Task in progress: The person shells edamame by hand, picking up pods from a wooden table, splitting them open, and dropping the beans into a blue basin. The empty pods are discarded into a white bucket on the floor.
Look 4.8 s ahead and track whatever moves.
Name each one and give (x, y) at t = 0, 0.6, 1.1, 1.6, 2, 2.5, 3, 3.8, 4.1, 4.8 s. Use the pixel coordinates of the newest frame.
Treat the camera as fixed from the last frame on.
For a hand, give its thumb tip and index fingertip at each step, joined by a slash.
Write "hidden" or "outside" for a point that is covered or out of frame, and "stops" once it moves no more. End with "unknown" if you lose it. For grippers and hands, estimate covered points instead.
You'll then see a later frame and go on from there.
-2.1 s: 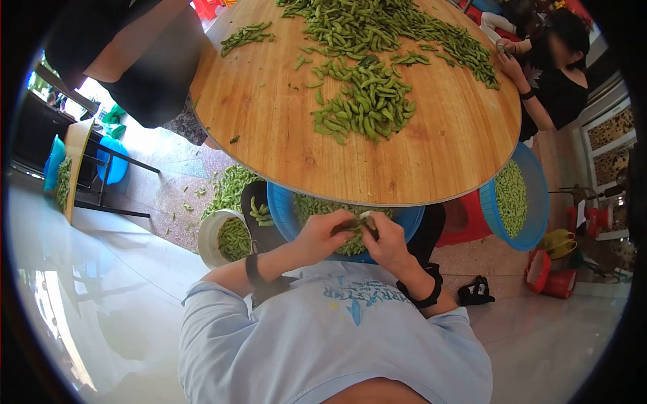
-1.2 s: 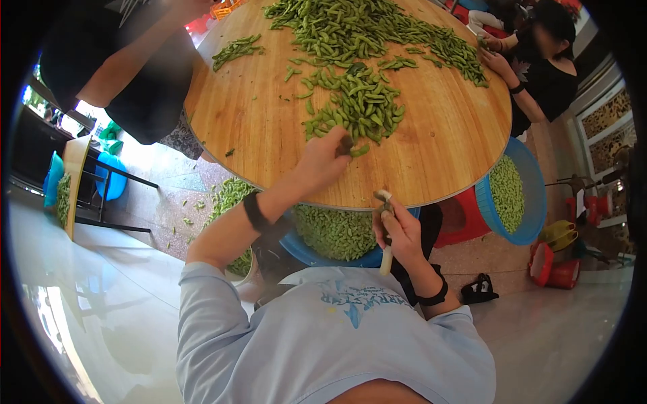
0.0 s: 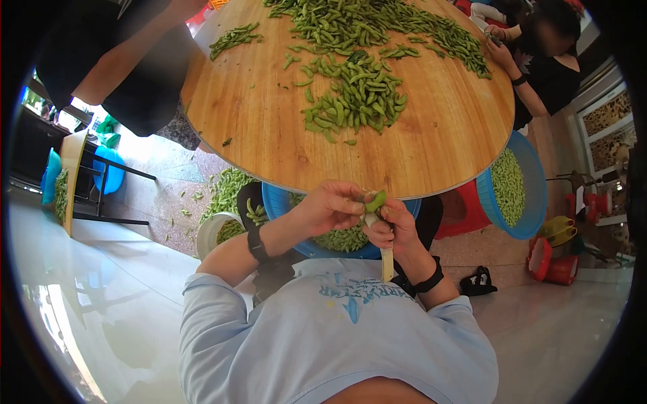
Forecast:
small knife with cream handle: (386, 247) (385, 241) (380, 219) (364, 233) (375, 212) (388, 231) (384, 238) (381, 244) (379, 239) (367, 219)
green edamame pod: (376, 201) (371, 186) (364, 204) (274, 227) hidden hidden hidden hidden hidden hidden
green edamame pod: hidden hidden hidden hidden hidden (381, 178) (374, 188) (370, 194) (368, 192) (352, 214)
left hand: (359, 206)/(366, 201) (363, 198)/(364, 187) (355, 217)/(357, 208) (267, 227)/(267, 222) (341, 117)/(332, 110) (372, 181)/(374, 176) (361, 193)/(367, 186) (358, 202)/(361, 191) (357, 192)/(363, 191) (340, 231)/(343, 223)
right hand: (387, 210)/(370, 203) (384, 199)/(369, 190) (367, 214)/(375, 189) (361, 231)/(360, 220) (370, 217)/(368, 197) (391, 194)/(379, 173) (386, 204)/(373, 187) (380, 204)/(368, 199) (377, 207)/(366, 193) (362, 217)/(362, 204)

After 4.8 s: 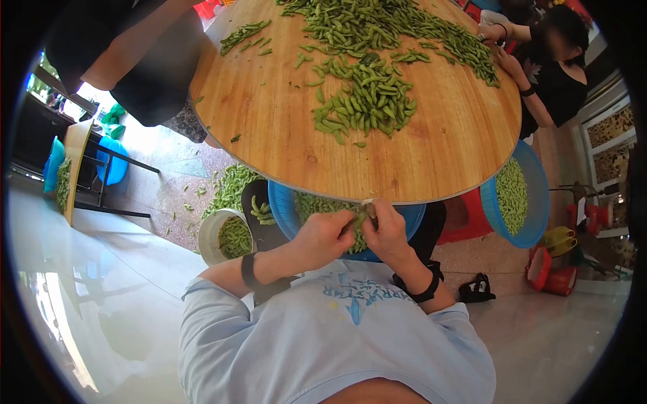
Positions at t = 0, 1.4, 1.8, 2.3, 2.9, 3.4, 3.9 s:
small knife with cream handle: (374, 221) (380, 228) (380, 235) (381, 237) (384, 219) (372, 228) (379, 237)
green edamame pod: hidden (312, 125) (367, 179) (366, 189) (370, 209) hidden hidden
green edamame pod: hidden hidden (301, 135) (301, 135) (301, 135) (300, 135) (371, 192)
left hand: (347, 232)/(350, 225) (309, 132)/(311, 124) (356, 190)/(358, 178) (359, 198)/(364, 190) (362, 211)/(364, 209) (299, 135)/(299, 127) (360, 194)/(363, 186)
right hand: (369, 219)/(370, 206) (374, 202)/(364, 185) (381, 194)/(367, 180) (375, 205)/(363, 184) (372, 217)/(375, 201) (370, 225)/(361, 209) (375, 207)/(368, 183)

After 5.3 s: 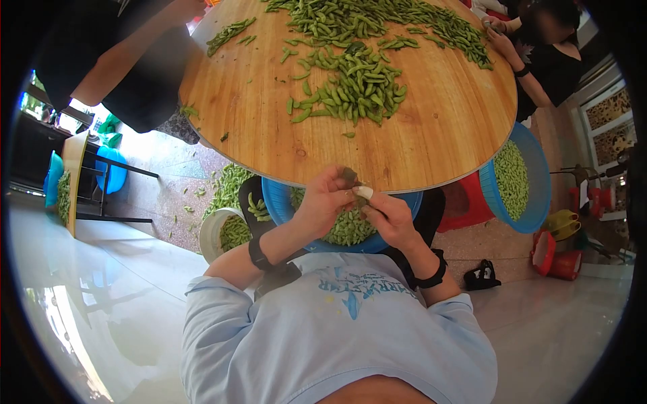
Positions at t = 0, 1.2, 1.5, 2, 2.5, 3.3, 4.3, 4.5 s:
small knife with cream handle: (365, 206) (381, 214) (378, 222) (377, 221) (387, 232) (388, 229) stops
green edamame pod: hidden (360, 153) (363, 171) (363, 183) (364, 187) (365, 192) hidden hidden
left hand: (354, 193)/(352, 178) (351, 158)/(349, 144) (355, 178)/(356, 164) (353, 185)/(354, 175) (356, 193)/(356, 182) (352, 192)/(363, 186) (301, 118)/(297, 113) (301, 115)/(296, 109)
right hand: (365, 204)/(360, 183) (383, 179)/(369, 160) (378, 187)/(361, 166) (373, 192)/(359, 172) (380, 194)/(367, 187) (376, 204)/(367, 182) (375, 192)/(371, 182) (374, 198)/(366, 195)

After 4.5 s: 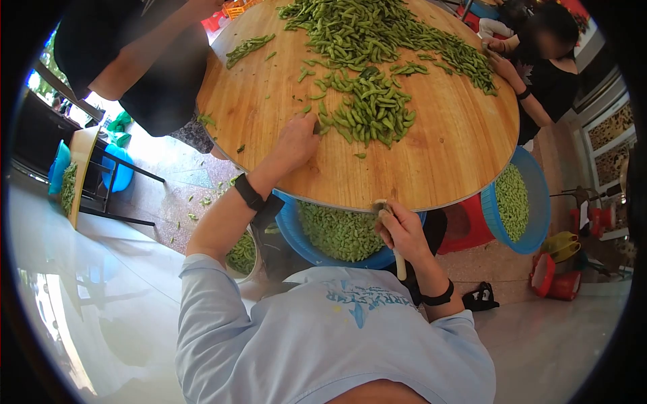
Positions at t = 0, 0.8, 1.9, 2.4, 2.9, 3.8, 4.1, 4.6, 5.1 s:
small knife with cream handle: (394, 243) (380, 236) (390, 245) (386, 248) (388, 219) (383, 231) (375, 228) (382, 236) (377, 240)
green edamame pod: (317, 127) (367, 184) (372, 200) (373, 194) (373, 204) (349, 210) hidden hidden hidden
green edamame pod: hidden (313, 127) (313, 127) (313, 127) (313, 127) (313, 127) (313, 127) (333, 145) (367, 196)
left hand: (316, 134)/(312, 127) (360, 190)/(358, 176) (364, 208)/(363, 195) (365, 198)/(365, 194) (364, 210)/(366, 203) (345, 218)/(343, 208) (290, 155)/(289, 150) (330, 152)/(329, 143) (357, 201)/(362, 194)
right hand: (382, 216)/(374, 213) (382, 201)/(371, 185) (386, 207)/(372, 200) (389, 206)/(377, 202) (375, 211)/(383, 197) (365, 229)/(367, 218) (365, 233)/(362, 223) (379, 209)/(371, 188) (376, 210)/(366, 188)

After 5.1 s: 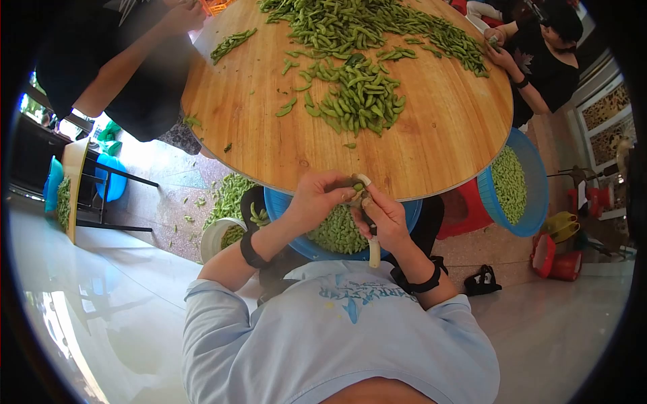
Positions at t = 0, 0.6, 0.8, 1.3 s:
small knife with cream handle: (372, 232) (382, 215) (387, 216) (371, 229)
green edamame pod: (359, 188) (370, 205) (362, 207) hidden
left hand: (349, 193)/(354, 185) (364, 206)/(367, 203) (353, 210)/(352, 209) (279, 116)/(277, 113)
right hand: (369, 202)/(357, 179) (368, 215)/(368, 194) (373, 215)/(375, 200) (361, 227)/(357, 214)

